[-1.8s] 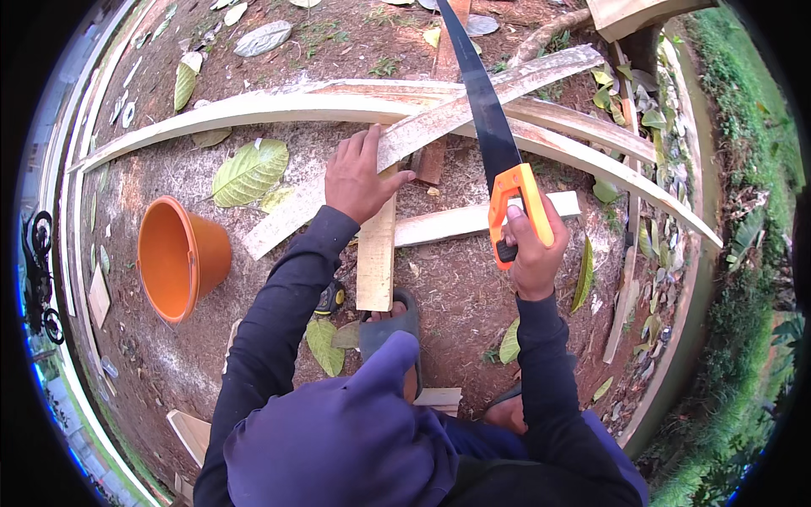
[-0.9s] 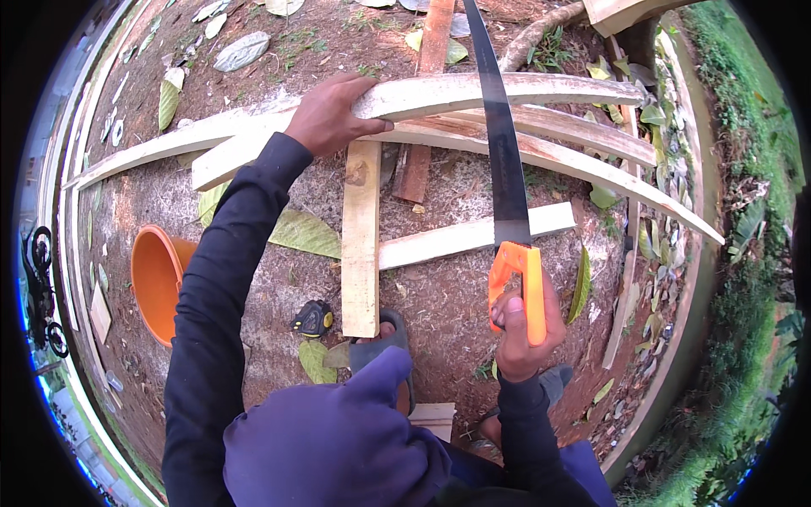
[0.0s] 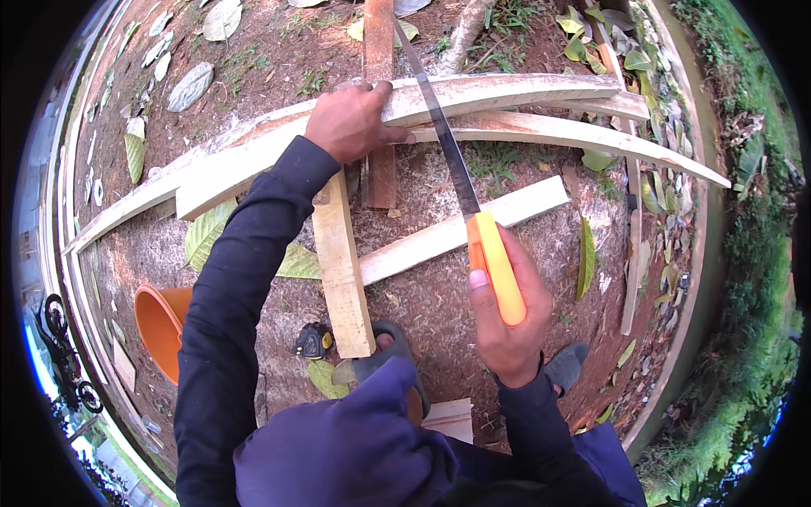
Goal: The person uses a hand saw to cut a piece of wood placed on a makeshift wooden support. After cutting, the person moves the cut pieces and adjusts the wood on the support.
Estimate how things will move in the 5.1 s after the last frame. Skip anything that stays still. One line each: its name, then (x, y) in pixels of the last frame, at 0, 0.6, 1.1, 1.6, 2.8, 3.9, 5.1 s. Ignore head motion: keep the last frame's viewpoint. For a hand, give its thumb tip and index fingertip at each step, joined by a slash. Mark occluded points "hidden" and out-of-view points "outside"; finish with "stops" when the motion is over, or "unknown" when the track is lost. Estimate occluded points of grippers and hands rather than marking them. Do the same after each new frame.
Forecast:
hand saw with orange handle: (463, 186) (460, 193) (458, 209) (463, 230) (452, 194) (449, 261) (453, 239)
pale medium-length wooden plank: (380, 108) (387, 106) stops
left hand: (402, 137)/(377, 98) (412, 134)/(374, 99) (405, 125)/(373, 100) (395, 130)/(378, 96) (405, 121)/(370, 103) (399, 125)/(367, 106) (395, 127)/(370, 105)
right hand: (476, 275)/(495, 226) (466, 282)/(490, 237) (450, 304)/(479, 249) (465, 328)/(488, 275) (456, 269)/(470, 230) (449, 365)/(475, 319) (458, 330)/(478, 287)

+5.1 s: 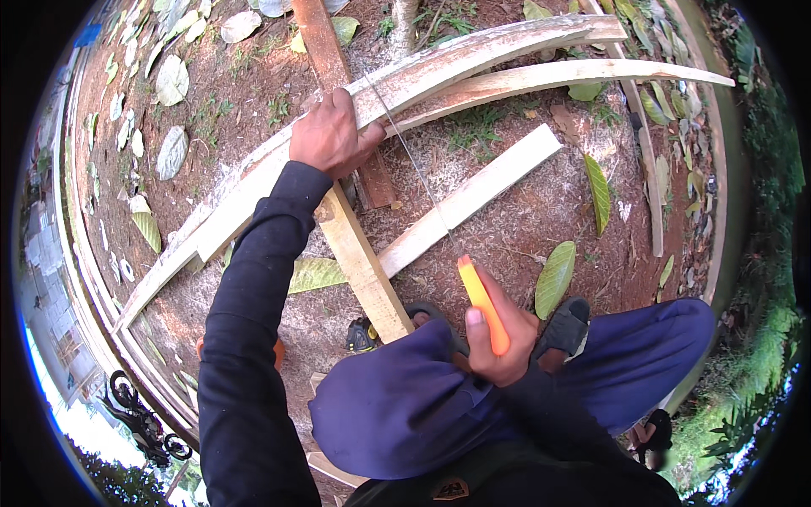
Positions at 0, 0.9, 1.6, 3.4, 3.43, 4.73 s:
hand saw with orange handle: (447, 228) (383, 91) (387, 98) (463, 236) (472, 256) (447, 218)
left hand: (370, 124)/(339, 111) (378, 109)/(340, 99) (373, 114)/(335, 105) (367, 116)/(329, 111) (368, 116)/(329, 111) (374, 118)/(335, 108)
right hand: (470, 310)/(482, 266) (397, 129)/(401, 103) (398, 139)/(397, 111) (480, 298)/(487, 257) (490, 324)/(498, 278) (464, 277)/(469, 237)

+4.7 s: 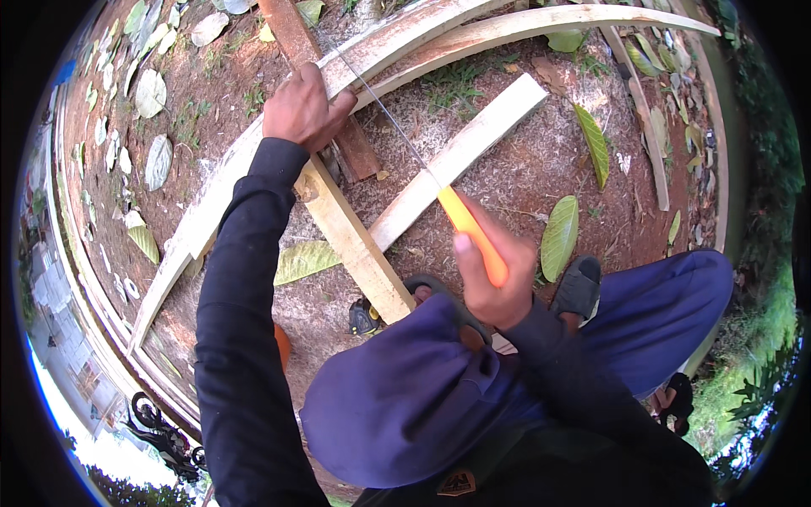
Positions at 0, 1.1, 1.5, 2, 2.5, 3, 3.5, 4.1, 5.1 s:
hand saw with orange handle: (428, 170) (440, 180) (451, 209) (435, 182) (390, 108) (333, 29) (411, 139) (427, 198) (418, 166)
right hand: (455, 232)/(456, 188) (472, 243)/(472, 202) (484, 278)/(485, 236) (464, 239)/(464, 197) (423, 161)/(421, 126) (346, 59)/(353, 60) (435, 207)/(435, 166) (449, 253)/(455, 206) (443, 219)/(440, 181)

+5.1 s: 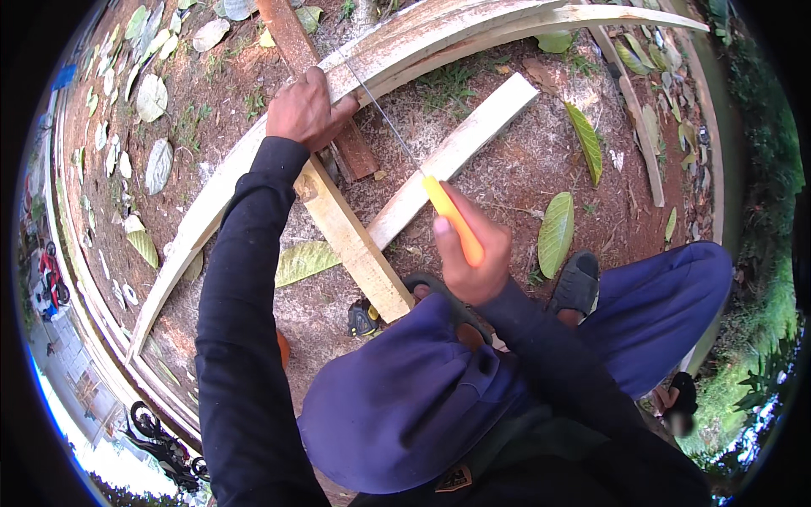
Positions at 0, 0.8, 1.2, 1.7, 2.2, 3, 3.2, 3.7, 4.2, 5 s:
hand saw with orange handle: (416, 161) (375, 80) (446, 210) (453, 218) (453, 229) (372, 79) (455, 226) (460, 227) (458, 227) (365, 57)
right hand: (440, 212)/(437, 175) (406, 146)/(407, 120) (475, 266)/(473, 225) (478, 277)/(476, 232) (479, 286)/(480, 244) (391, 131)/(394, 116) (477, 278)/(479, 236) (479, 270)/(478, 228) (480, 279)/(481, 237) (389, 119)/(390, 100)

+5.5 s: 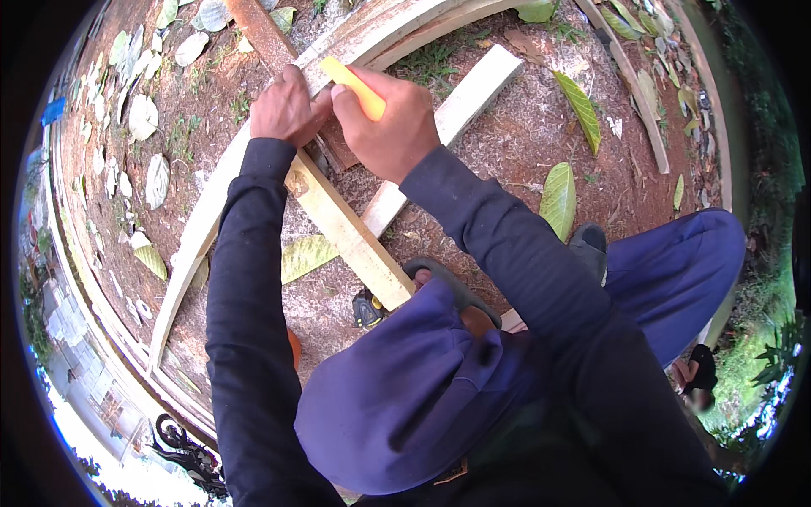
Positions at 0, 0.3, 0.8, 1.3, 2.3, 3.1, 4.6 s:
hand saw with orange handle: (323, 61) (407, 167) (416, 175) (413, 179) (344, 95) (360, 113) (365, 190)
pale medium-length wooden plank: (309, 74) (309, 90) (310, 87) (312, 85) (313, 84) (308, 92) (305, 166)
left hand: (329, 92)/(294, 96) (327, 99)/(292, 102) (327, 99)/(290, 105) (328, 98)/(296, 101) (325, 86)/(301, 81) (304, 75)/(294, 97) (319, 182)/(287, 176)
right hand: (355, 114)/(357, 99) (439, 215)/(433, 180) (447, 224)/(440, 189) (449, 230)/(445, 193) (375, 148)/(380, 116) (401, 179)/(399, 130) (452, 256)/(433, 210)

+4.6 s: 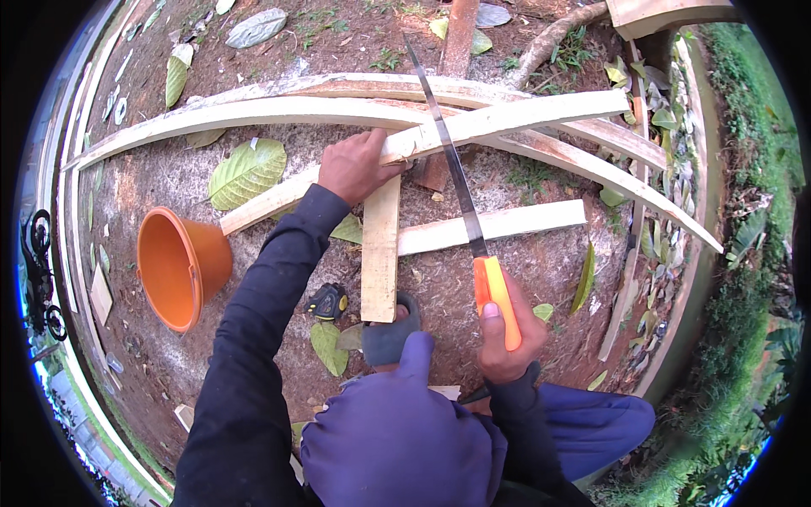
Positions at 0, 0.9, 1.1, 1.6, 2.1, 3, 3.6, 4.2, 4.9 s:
hand saw with orange handle: (468, 213) (518, 190) (515, 193) (518, 244) (527, 241) (519, 260) (528, 118) (520, 144) (508, 286)
pale medium-length wooden plank: (403, 146) (454, 108) (460, 107) (464, 106) (465, 103) stops
left hand: (399, 167)/(382, 137) (462, 133)/(456, 95) (468, 134)/(461, 95) (462, 133)/(448, 102) (458, 134)/(448, 103) (461, 126)/(443, 96) (462, 126)/(446, 95) (463, 126)/(441, 95) (460, 132)/(441, 98)
right hand: (488, 308)/(502, 267) (519, 273)/(532, 242) (512, 268)/(529, 236) (501, 322)/(527, 284) (522, 297)/(537, 263) (507, 321)/(528, 285) (515, 188)/(522, 169) (511, 192)/(513, 175) (499, 380)/(524, 345)

